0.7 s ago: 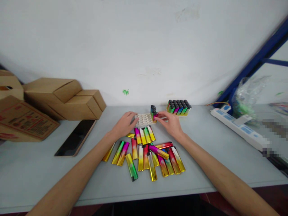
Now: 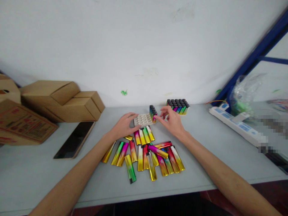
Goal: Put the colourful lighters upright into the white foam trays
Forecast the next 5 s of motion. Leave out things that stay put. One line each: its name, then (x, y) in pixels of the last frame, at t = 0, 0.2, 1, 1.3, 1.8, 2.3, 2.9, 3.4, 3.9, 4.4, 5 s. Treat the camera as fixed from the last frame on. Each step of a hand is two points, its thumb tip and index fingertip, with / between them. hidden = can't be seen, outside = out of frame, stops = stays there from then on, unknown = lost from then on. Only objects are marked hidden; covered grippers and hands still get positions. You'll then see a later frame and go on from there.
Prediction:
magenta and gold lighter: (158, 151) (158, 151) (155, 132) (158, 125) (160, 119) (163, 121) (159, 119) (150, 121) (143, 111) (148, 110) (149, 111)
left hand: (141, 125)/(140, 116) (141, 125)/(140, 116) (141, 125)/(141, 117) (141, 125)/(141, 117) (141, 125)/(141, 117) (141, 125)/(141, 117) (141, 124)/(140, 112) (150, 122)/(149, 122) (144, 111)/(142, 110) (150, 109)/(147, 108) (149, 125)/(146, 121)
right hand: (155, 117)/(160, 112) (155, 128)/(159, 128) (153, 132)/(151, 131) (156, 117)/(150, 124) (153, 119)/(157, 123) (155, 120)/(163, 127) (155, 118)/(155, 119) (150, 124)/(156, 121) (152, 124)/(155, 108) (153, 124)/(153, 111) (153, 123)/(153, 111)

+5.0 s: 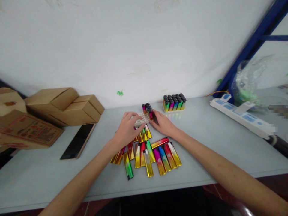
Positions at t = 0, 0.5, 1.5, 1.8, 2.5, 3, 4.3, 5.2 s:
white and gold lighter: (148, 132) (150, 132) (145, 125) (134, 119) (132, 121) (132, 121) (143, 114) (140, 113)
left hand: (145, 123)/(143, 119) (152, 133)/(148, 125) (149, 121)/(144, 114) (141, 112)/(142, 113) (136, 119)/(130, 128) (138, 117)/(133, 127) (146, 113)/(145, 110) (147, 110)/(138, 110)

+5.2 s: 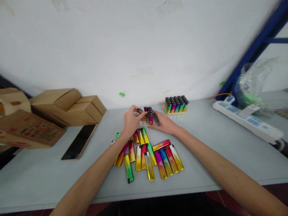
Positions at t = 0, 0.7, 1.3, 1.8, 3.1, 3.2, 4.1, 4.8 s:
green and gold lighter: (145, 136) (145, 136) (145, 136) (145, 135) (144, 119) (144, 118) (137, 121) (138, 115)
left hand: (148, 111)/(140, 111) (146, 111)/(144, 110) (141, 113)/(144, 109) (147, 138)/(143, 129) (151, 119)/(148, 115) (150, 118)/(148, 114) (139, 115)/(137, 125) (142, 112)/(141, 112)

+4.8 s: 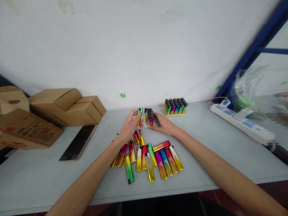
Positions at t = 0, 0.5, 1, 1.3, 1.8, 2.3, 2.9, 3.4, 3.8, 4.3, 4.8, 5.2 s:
green and gold lighter: (140, 116) (144, 117) (147, 118) stops
white and gold lighter: (142, 139) (142, 139) (142, 139) (142, 139) (142, 137) (147, 125) (142, 117) (139, 119) (143, 117) (138, 114) stops
left hand: (143, 113)/(142, 113) (145, 118)/(141, 114) (147, 120)/(145, 117) (144, 119)/(142, 120) (147, 137)/(139, 133) (148, 127)/(146, 129) (147, 116)/(142, 126) (143, 117)/(138, 126) (144, 113)/(148, 117) (140, 110)/(141, 112) (139, 112)/(140, 112) (138, 112)/(141, 111)

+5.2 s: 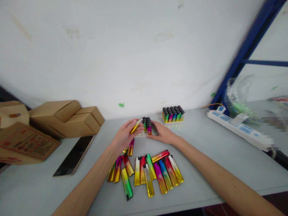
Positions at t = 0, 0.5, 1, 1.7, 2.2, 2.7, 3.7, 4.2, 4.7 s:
white and gold lighter: (136, 126) (138, 123) (142, 127) (142, 124) (144, 128) (145, 128) hidden hidden hidden
red and gold lighter: (160, 156) (160, 156) (160, 156) (160, 156) (160, 156) (160, 156) (145, 134) (137, 131) (139, 130)
left hand: (136, 122)/(139, 120) (139, 122)/(137, 119) (144, 129)/(143, 124) (141, 125)/(140, 120) (144, 129)/(144, 125) (147, 130)/(143, 131) (147, 125)/(151, 136) (139, 124)/(138, 134) (138, 120)/(144, 128)

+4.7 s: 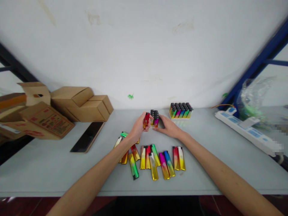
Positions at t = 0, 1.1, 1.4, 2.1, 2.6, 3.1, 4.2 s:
red and gold lighter: (146, 121) (151, 119) (153, 121) (153, 121) (154, 122) (158, 122) (158, 122)
white and gold lighter: (182, 158) (182, 158) (182, 158) (182, 158) (182, 158) (182, 158) (180, 146)
left hand: (147, 111)/(152, 120) (151, 118)/(151, 114) (153, 122)/(153, 118) (152, 122)/(153, 115) (152, 123)/(155, 118) (162, 132)/(159, 134) (181, 157)/(182, 145)

